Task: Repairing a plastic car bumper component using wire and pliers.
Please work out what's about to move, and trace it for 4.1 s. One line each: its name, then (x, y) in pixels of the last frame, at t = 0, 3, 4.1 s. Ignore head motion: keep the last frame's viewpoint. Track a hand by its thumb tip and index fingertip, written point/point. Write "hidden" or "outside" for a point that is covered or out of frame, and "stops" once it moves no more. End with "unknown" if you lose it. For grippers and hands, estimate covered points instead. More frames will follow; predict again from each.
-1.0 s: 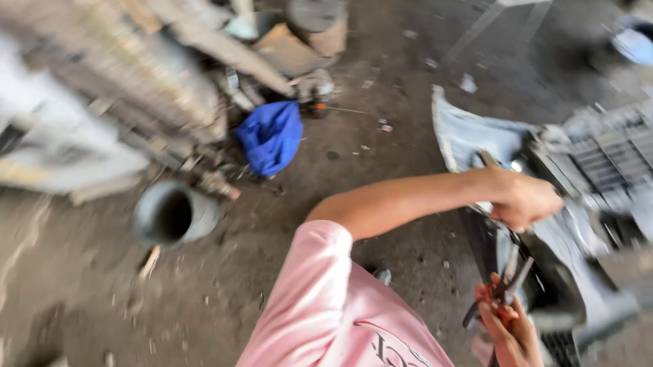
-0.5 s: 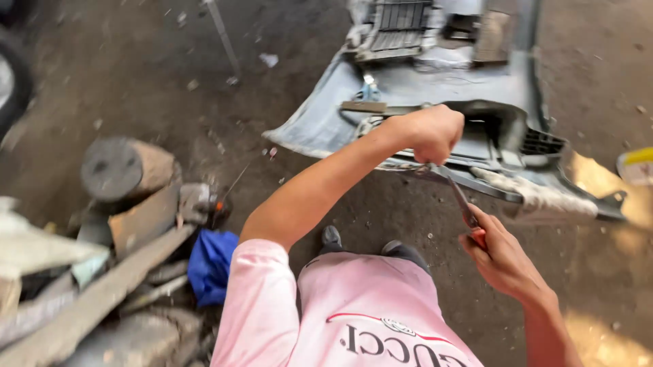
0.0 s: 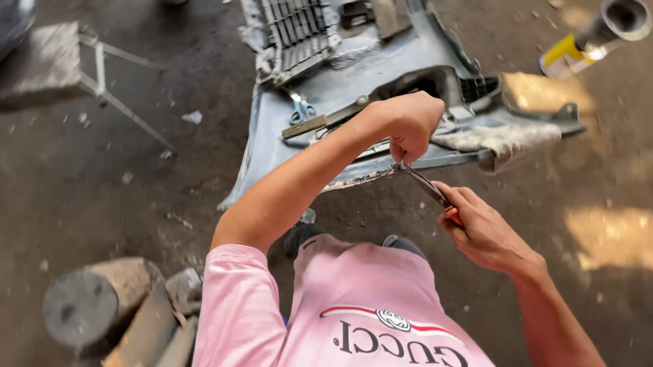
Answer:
red-handled and dark-handled pliers bunch: (443, 201) (444, 189) (431, 183)
left hand: (403, 159)/(404, 149) (487, 124)/(487, 116) (432, 135)/(421, 148)
right hand: (447, 225)/(435, 183) (424, 196)/(432, 184) (418, 198)/(428, 190)

